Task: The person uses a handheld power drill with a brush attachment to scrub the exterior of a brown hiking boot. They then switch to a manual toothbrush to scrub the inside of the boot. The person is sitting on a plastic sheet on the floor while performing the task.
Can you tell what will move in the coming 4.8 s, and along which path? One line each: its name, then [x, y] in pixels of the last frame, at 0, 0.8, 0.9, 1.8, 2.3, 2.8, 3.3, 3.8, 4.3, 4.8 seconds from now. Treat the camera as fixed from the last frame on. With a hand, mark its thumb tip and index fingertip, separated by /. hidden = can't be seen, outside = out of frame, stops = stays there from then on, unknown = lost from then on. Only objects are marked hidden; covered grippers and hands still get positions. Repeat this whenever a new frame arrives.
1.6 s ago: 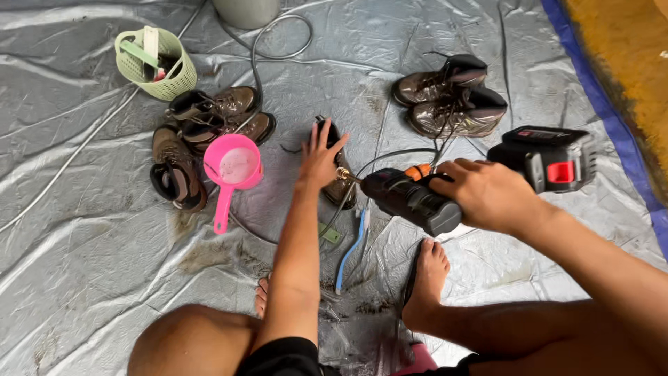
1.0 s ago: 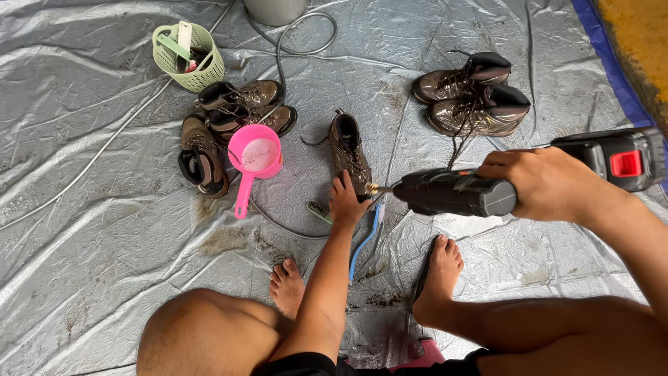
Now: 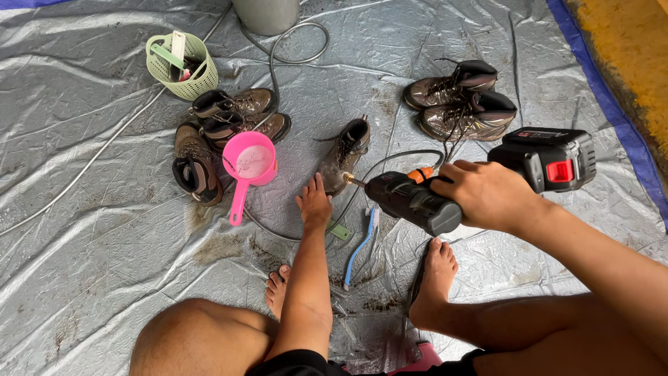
black cordless pressure washer gun: [444, 194] [458, 188] [459, 188] [484, 178] [466, 187] [454, 185] [447, 192] [448, 178] [447, 177] [449, 164]
brown hiking boot: [344, 156] [340, 161] [341, 162] [325, 166] [322, 168] [317, 167] [314, 169] stops
left hand: [329, 196]/[317, 175] [311, 194]/[307, 167] [315, 196]/[308, 168] [323, 154]/[323, 142] [328, 159]/[319, 144] [330, 167]/[317, 144] [329, 171]/[323, 143] [345, 138]/[335, 140] [340, 161]/[338, 152] [332, 176]/[331, 149]
right hand: [461, 204]/[446, 197] [468, 203]/[457, 187] [468, 206]/[454, 182] [499, 194]/[482, 173] [473, 200]/[453, 177] [477, 200]/[452, 185] [469, 209]/[446, 194] [462, 190]/[462, 181] [460, 189]/[465, 177] [461, 172]/[473, 168]

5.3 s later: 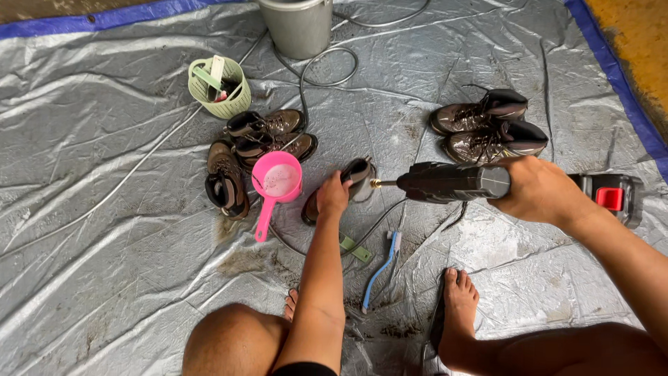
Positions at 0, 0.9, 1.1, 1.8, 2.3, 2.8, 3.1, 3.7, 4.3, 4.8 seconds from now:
black cordless pressure washer gun: [483, 185] [480, 199] [476, 201] [470, 185] [479, 176] [493, 177] [501, 176] [498, 178] [490, 184] [483, 175]
brown hiking boot: [339, 189] [342, 190] [342, 189] [346, 192] [351, 191] [347, 186] [351, 186] stops
left hand: [349, 180]/[340, 176] [326, 170]/[323, 174] [328, 170]/[322, 176] [334, 171]/[331, 155] [345, 174]/[345, 166] [365, 198]/[377, 172] [379, 209]/[388, 196] [363, 208]/[339, 174] [361, 198]/[344, 182] [357, 217]/[327, 197]
right hand: [500, 194]/[508, 195] [500, 212]/[480, 197] [494, 214]/[468, 199] [491, 199]/[478, 189] [491, 190]/[478, 170] [504, 192]/[510, 183] [510, 192]/[508, 167] [506, 194]/[502, 170] [498, 200]/[495, 177] [491, 187]/[484, 163]

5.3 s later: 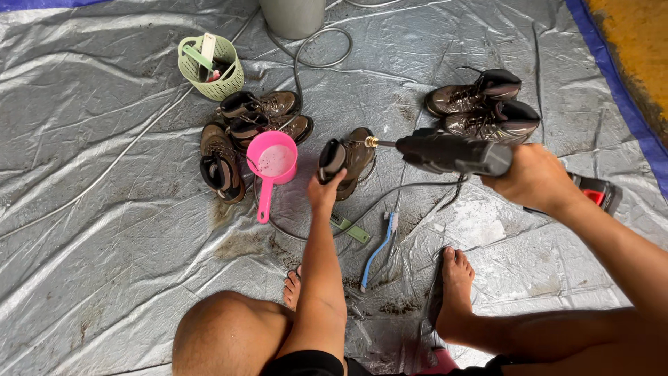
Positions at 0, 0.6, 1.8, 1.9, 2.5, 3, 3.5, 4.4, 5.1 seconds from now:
black cordless pressure washer gun: [482, 159] [486, 204] [487, 209] [489, 211] [461, 211] [466, 212] [465, 215] [467, 212] [476, 211]
brown hiking boot: [349, 162] [336, 153] [328, 153] [328, 152] [329, 152] [337, 156] stops
left hand: [344, 170]/[331, 170] [344, 165]/[320, 168] [340, 164]/[308, 169] [341, 163]/[310, 168] [343, 166]/[315, 169] [337, 165]/[315, 168] [335, 169]/[311, 172] [337, 169]/[305, 175] [335, 171]/[315, 170]
right hand: [490, 180]/[492, 171] [508, 229]/[494, 208] [512, 229]/[503, 217] [507, 231]/[504, 221] [472, 229]/[457, 208] [481, 233]/[466, 206] [484, 236]/[464, 212] [478, 235]/[467, 210] [492, 229]/[477, 204]

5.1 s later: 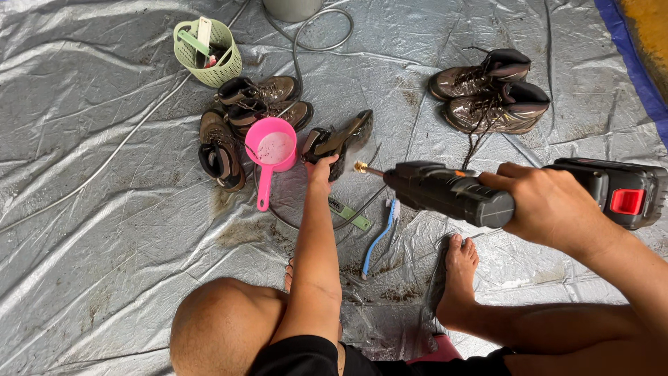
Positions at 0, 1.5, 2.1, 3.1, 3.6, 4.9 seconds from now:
black cordless pressure washer gun: [480, 194] [490, 175] [492, 180] [484, 186] [486, 176] [486, 135]
left hand: [338, 156]/[317, 157] [340, 162]/[315, 156] [339, 164]/[315, 157] [340, 165]/[319, 159] [340, 172]/[311, 166] [360, 167]/[363, 129]
right hand: [497, 212]/[482, 187] [514, 188]/[499, 172] [519, 197]/[502, 186] [503, 199]/[493, 193] [506, 191]/[491, 182] [505, 145]/[492, 136]

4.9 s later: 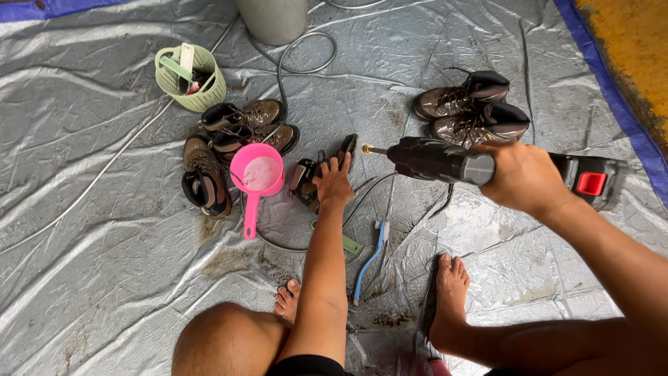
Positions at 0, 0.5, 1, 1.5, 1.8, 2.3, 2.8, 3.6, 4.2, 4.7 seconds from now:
black cordless pressure washer gun: [468, 165] [468, 166] [477, 173] [463, 193] [466, 187] [460, 163] [460, 151] [412, 214] [416, 236] [431, 238]
brown hiking boot: [323, 174] [323, 171] [326, 170] [327, 168] [329, 166] [323, 174] [326, 168] [330, 157] stops
left hand: [346, 191]/[347, 153] [350, 195]/[347, 158] [337, 195]/[335, 170] [322, 197]/[320, 188] [328, 192]/[321, 185] [362, 163]/[349, 137] [359, 147]/[346, 133] [336, 193]/[309, 180] [319, 185]/[307, 187] [317, 187]/[306, 187]
right hand: [486, 176]/[473, 165] [483, 177]/[468, 164] [493, 185]/[502, 184] [475, 206]/[471, 199] [481, 201]/[479, 191] [479, 181]/[462, 155] [473, 169]/[471, 145] [393, 237]/[400, 228] [401, 260]/[415, 263] [429, 263]/[450, 264]

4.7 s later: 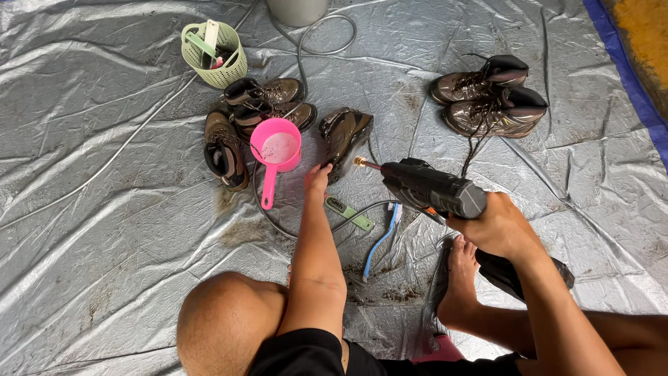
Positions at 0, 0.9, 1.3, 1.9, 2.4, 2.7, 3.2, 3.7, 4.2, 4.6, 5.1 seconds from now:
black cordless pressure washer gun: [447, 201] [437, 211] [432, 212] [432, 212] [430, 212] [432, 209] [434, 208] [426, 190] [437, 182] [440, 189] [462, 181]
left hand: [332, 163]/[321, 165] [328, 167]/[317, 178] [328, 169]/[316, 180] [328, 168]/[317, 178] [327, 167]/[318, 177] [327, 166]/[318, 177] [327, 164]/[318, 176] [331, 160]/[322, 161] stops
right hand: [444, 224]/[465, 226] [441, 233]/[462, 232] [437, 235]/[453, 233] [438, 236]/[455, 235] [437, 236]/[455, 237] [440, 235]/[455, 237] [444, 233]/[458, 226] [427, 213]/[440, 209] [458, 188]/[437, 183] [457, 192]/[445, 188] [484, 193]/[458, 173]

